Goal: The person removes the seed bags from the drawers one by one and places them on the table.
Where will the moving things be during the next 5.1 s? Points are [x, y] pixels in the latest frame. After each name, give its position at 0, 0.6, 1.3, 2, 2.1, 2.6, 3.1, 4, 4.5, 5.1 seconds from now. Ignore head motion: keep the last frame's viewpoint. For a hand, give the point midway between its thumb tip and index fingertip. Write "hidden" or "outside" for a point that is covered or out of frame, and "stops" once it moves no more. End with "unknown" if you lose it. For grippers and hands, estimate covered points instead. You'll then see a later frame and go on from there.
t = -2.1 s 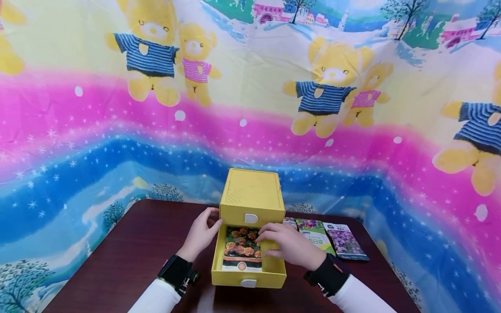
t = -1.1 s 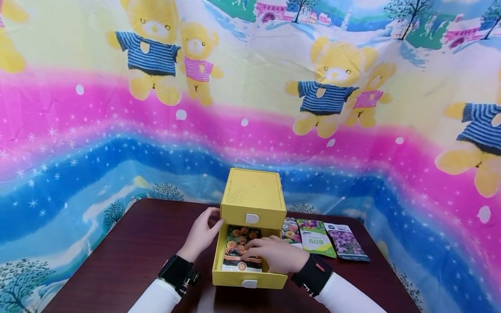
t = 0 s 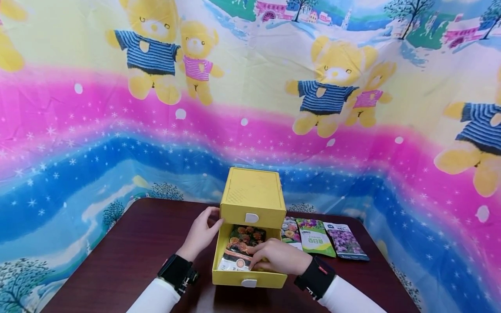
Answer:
orange marigold seed bag: [241, 248] [244, 246] [271, 221] [314, 215] [314, 215] [318, 225] [307, 254] [303, 270] [300, 280] [298, 279]
right hand: [252, 270] [261, 258] [288, 223] [333, 213] [336, 214] [332, 224] [318, 246] [316, 278] [314, 290] [313, 295]

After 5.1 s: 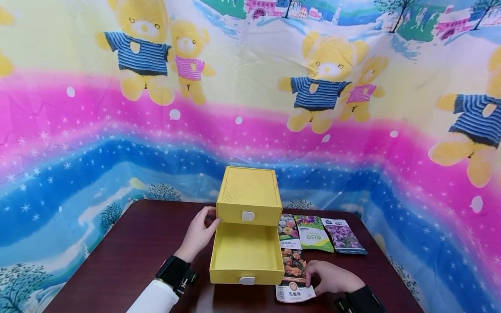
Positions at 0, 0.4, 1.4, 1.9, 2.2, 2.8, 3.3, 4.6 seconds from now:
yellow drawer with white tab: [247, 259] [247, 259] [247, 259] [247, 259] [247, 259] [247, 259] [247, 259] [246, 248]
left hand: [219, 215] [220, 215] [217, 228] [217, 244] [221, 252] [221, 258] [220, 258] [215, 245]
right hand: [310, 291] [310, 290] [297, 253] [283, 259] [278, 263] [270, 266] [271, 265] [278, 253]

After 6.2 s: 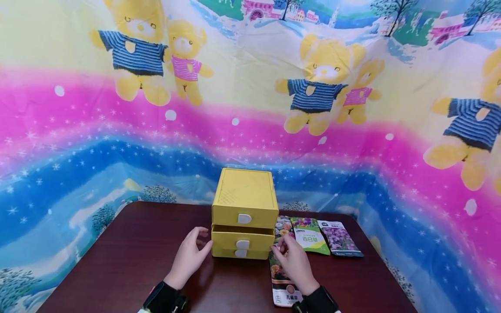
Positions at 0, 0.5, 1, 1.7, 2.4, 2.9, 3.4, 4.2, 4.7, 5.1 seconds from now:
yellow drawer with white tab: [241, 255] [241, 255] [241, 255] [241, 255] [241, 255] [239, 251] [239, 252] [239, 262] [239, 267] [239, 270]
right hand: [276, 249] [276, 239] [276, 236] [275, 236] [241, 262] [243, 262] [243, 266] [242, 281] [243, 289] [244, 295]

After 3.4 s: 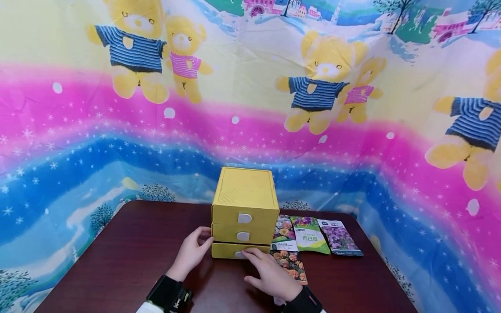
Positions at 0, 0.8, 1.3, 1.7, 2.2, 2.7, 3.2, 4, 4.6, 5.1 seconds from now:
yellow drawer with white tab: [239, 252] [239, 262] [239, 267] [239, 270] [239, 275] [240, 278] stops
right hand: [243, 266] [242, 281] [243, 289] [244, 296] [244, 304] [246, 309] [245, 310] [251, 283] [247, 284] [241, 285]

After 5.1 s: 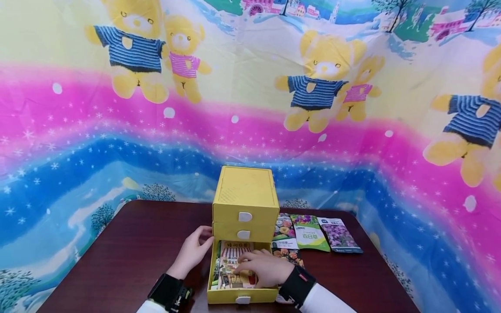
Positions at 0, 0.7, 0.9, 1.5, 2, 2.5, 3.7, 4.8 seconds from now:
seed bag with striped shop illustration: [234, 265] [234, 263] [236, 254] [254, 243] [303, 229] [326, 248] [324, 270] [325, 276]
right hand: [242, 283] [245, 271] [248, 261] [269, 239] [323, 225] [341, 245] [345, 290] [340, 299]

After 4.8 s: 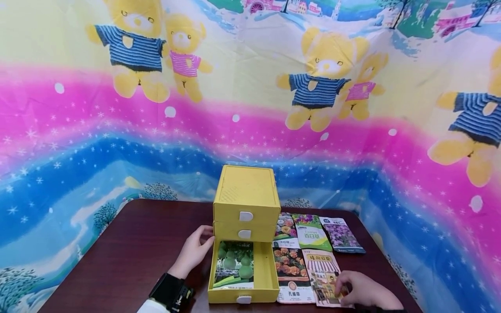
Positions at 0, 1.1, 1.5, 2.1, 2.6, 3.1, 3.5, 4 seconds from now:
right hand: [341, 300] [283, 258] [259, 267] [243, 280] [245, 282] [247, 286] [247, 279] [254, 270]

